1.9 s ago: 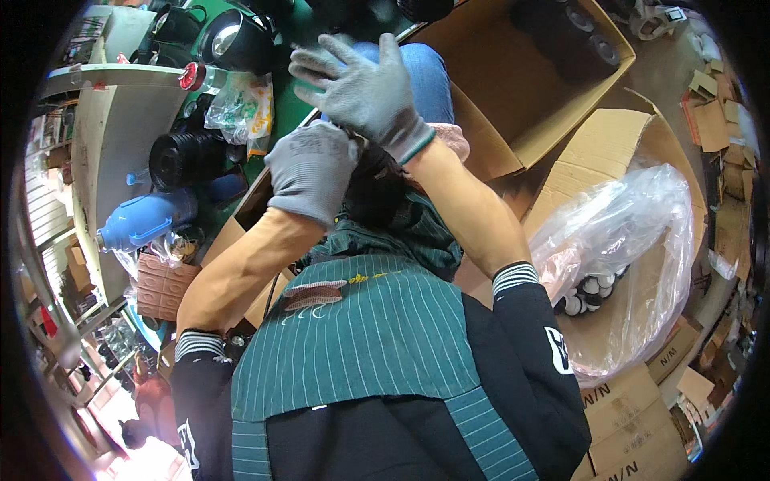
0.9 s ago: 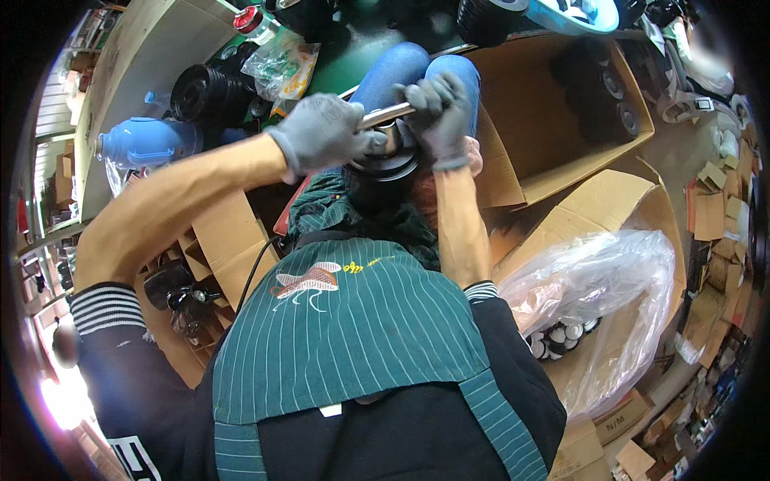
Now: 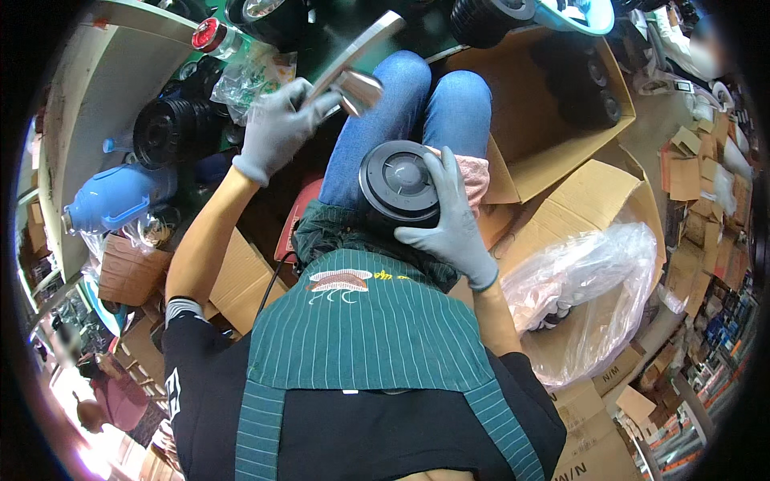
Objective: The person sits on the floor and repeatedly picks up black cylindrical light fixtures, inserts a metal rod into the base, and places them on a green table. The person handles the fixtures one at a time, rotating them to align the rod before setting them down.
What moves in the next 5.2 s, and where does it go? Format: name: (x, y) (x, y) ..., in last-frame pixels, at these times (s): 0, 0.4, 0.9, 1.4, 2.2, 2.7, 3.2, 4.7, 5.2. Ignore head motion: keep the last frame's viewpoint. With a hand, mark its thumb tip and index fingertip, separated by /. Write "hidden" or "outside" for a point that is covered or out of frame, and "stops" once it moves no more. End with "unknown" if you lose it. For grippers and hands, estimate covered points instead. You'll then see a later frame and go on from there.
metal T-handle wrench: (351, 69) (338, 48) stops
black thermos jug: (397, 195) (400, 224) (385, 80) outside outside outside outside hidden hidden
black thermos jug: hidden hidden outside outside outside outside (374, 102) (362, 122) (367, 134)
round black base cap: (402, 180) (401, 221) (490, 52) hidden hidden hidden hidden hidden hidden
round black base cap: (510, 6) (510, 6) (510, 6) (510, 6) (510, 6) (510, 6) (510, 6) (433, 105) (448, 133)
left hand: (334, 108)/(316, 109) (339, 65)/(318, 68) (320, 132)/(291, 75) outside outside outside (278, 121)/(280, 93) (341, 141)/(354, 119) (316, 130)/(334, 124)
right hand: (400, 228)/(434, 150) (394, 274)/(418, 214) (490, 108)/(463, 74) (526, 121)/(490, 98) (499, 119)/(457, 105) (348, 5)/outside (400, 181)/(426, 154) (403, 189)/(427, 85) (415, 215)/(445, 110)

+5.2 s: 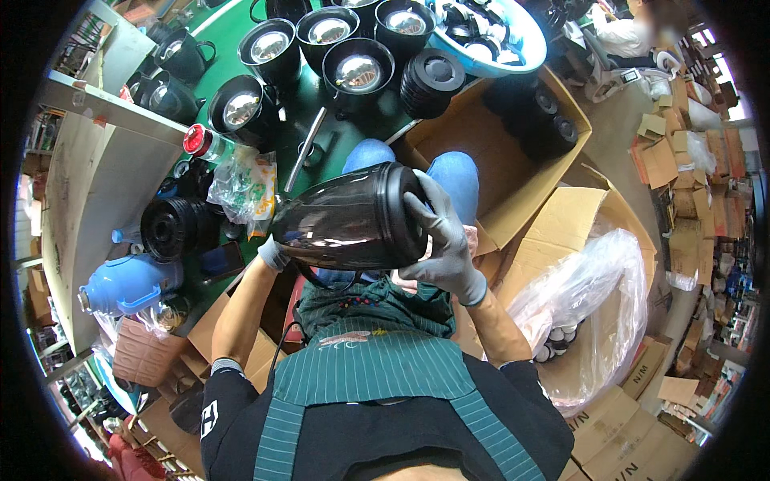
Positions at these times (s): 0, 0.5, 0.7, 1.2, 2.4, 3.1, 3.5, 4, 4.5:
metal T-handle wrench: (306, 150) (306, 150) (306, 150) (306, 150) (306, 150) (306, 150) (306, 150) (385, 190) (401, 223)
black thermos jug: (346, 220) (353, 222) (364, 235) (337, 228) (350, 224) (380, 238) (407, 241) (394, 247) (400, 260)
round black base cap: (405, 214) (426, 202) (432, 222) (410, 226) (429, 213) (448, 230) (410, 219) (395, 228) (401, 245)
left hand: (304, 220)/(318, 212) (290, 218)/(294, 188) (298, 236)/(314, 211) (294, 216)/(296, 198) (307, 217)/(307, 190) (330, 226)/(337, 195) (325, 208)/(331, 182) (358, 203)/(371, 176) (392, 236)/(380, 189)
right hand: (394, 285)/(401, 194) (426, 226)/(416, 188) (427, 226)/(414, 186) (427, 265)/(441, 181) (430, 236)/(417, 175) (450, 218)/(431, 193) (404, 235)/(411, 189) (469, 183)/(439, 162) (429, 172)/(402, 171)

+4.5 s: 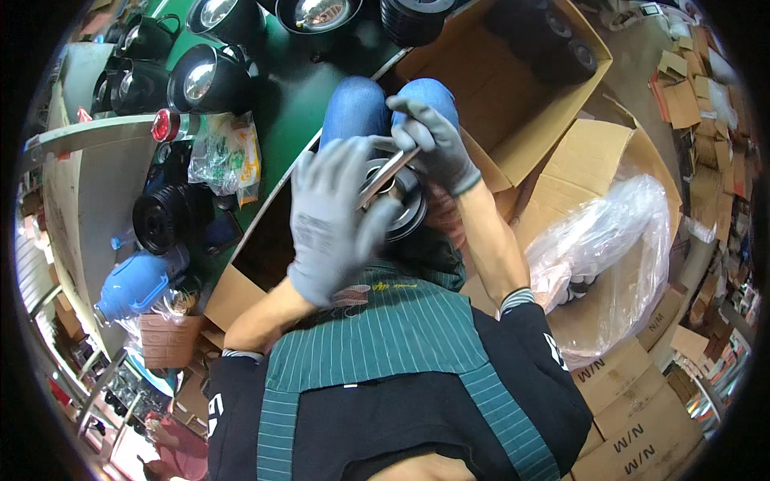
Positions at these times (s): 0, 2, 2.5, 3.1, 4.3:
metal T-handle wrench: (386, 178) (361, 204) (376, 172) (293, 97) (293, 97)
black thermos jug: (392, 219) (375, 246) (381, 228) (349, 210) outside
round black base cap: (392, 201) (366, 223) (377, 211) (424, 177) hidden
left hand: (376, 197)/(354, 142) (361, 217)/(330, 198) (368, 185)/(339, 157) (291, 154)/(262, 126) (163, 21)/(157, 6)
right hand: (417, 110)/(383, 114) (424, 162)/(436, 196) (419, 203)/(439, 139) (401, 253)/(449, 160) (349, 53)/(341, 39)

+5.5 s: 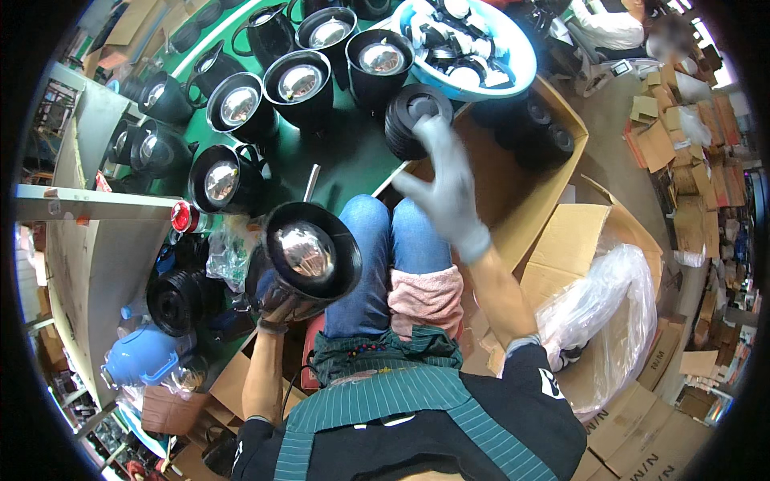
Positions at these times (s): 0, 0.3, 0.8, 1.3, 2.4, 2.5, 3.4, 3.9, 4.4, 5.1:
metal T-handle wrench: (310, 188) (310, 188) (310, 188) (310, 188) (310, 188) (310, 188) (310, 188) (370, 238) (410, 282) (399, 314)
black thermos jug: (301, 257) (306, 258) (336, 289) (347, 289) (351, 319) (356, 317) (413, 305) (392, 313) (412, 323) (401, 322)
round black base cap: (422, 111) (432, 113) (378, 286) (412, 271) (426, 313) (426, 297) (423, 275) (392, 300) (414, 309) (398, 318)
left hand: (295, 282)/(299, 258) (306, 293)/(309, 267) (334, 302)/(341, 265) (300, 285)/(291, 257) (315, 313)/(314, 290) (321, 315)/(320, 292) (351, 311)/(366, 290) (350, 266)/(355, 239) (419, 332)/(411, 278) (494, 262)/(496, 281)
right hand: (394, 180)/(420, 126) (403, 140)/(436, 98) (385, 351)/(363, 275) (430, 297)/(414, 234) (429, 355)/(416, 257) (421, 295)/(400, 251) (426, 300)/(409, 246) (475, 244)/(426, 213) (396, 236)/(393, 234) (337, 388)/(343, 375)

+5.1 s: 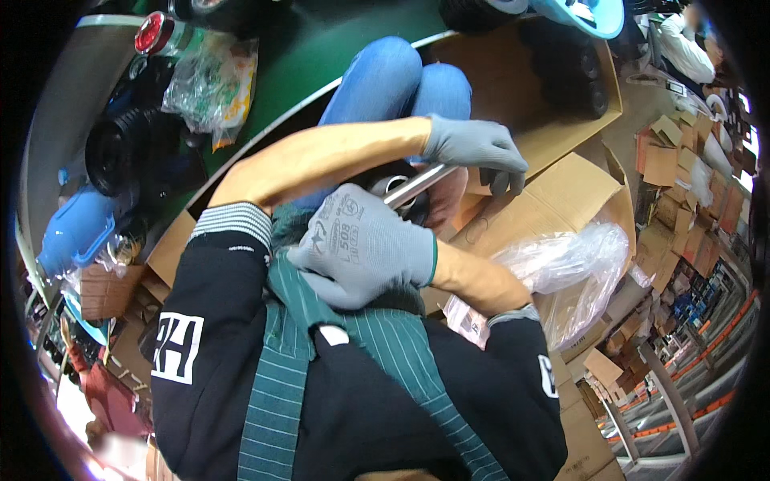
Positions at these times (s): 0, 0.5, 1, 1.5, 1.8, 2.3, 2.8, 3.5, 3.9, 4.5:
metal T-handle wrench: (407, 191) (381, 191) (377, 150) (348, 143) (352, 55) (307, 29) (303, 24) stops
black thermos jug: (401, 202) (390, 209) (386, 206) (354, 198) (397, 212) (394, 207) (387, 89) hidden hidden hidden
round black base cap: (398, 196) (386, 188) (384, 179) (346, 169) (391, 185) (400, 182) (496, 52) hidden hidden hidden
left hand: (528, 170)/(514, 191) (401, 146)/(398, 98) (397, 179)/(361, 163) (349, 147)/(334, 114) (331, 76)/(322, 69) (305, 64)/(289, 34) (330, 190)/(297, 157) unknown
right hand: (306, 276)/(315, 258) (486, 89)/(413, 49) (379, 111)/(384, 112) (373, 133)/(382, 138) (390, 210)/(439, 167) (383, 232)/(421, 179) (525, 105)/(460, 64) (489, 108)/(446, 78) (491, 109)/(440, 84) (428, 51)/(409, 19)

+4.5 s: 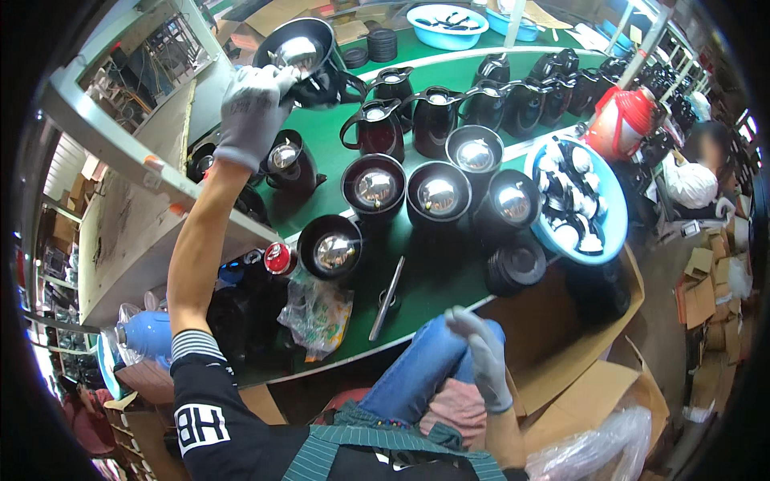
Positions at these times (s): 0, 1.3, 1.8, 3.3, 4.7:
black thermos jug: (302, 67) (375, 338) (404, 359) (392, 422) (408, 372)
round black base cap: (522, 263) (518, 259) (456, 372) (445, 463) (474, 387)
left hand: (289, 102)/(293, 82) (363, 337)/(377, 324) (378, 349)/(397, 342) (387, 416)/(410, 398) (358, 352)/(378, 340)
right hand: (467, 340)/(458, 312) (494, 266)/(539, 234) (427, 408)/(454, 346) outside/(416, 478) (464, 434)/(511, 371)

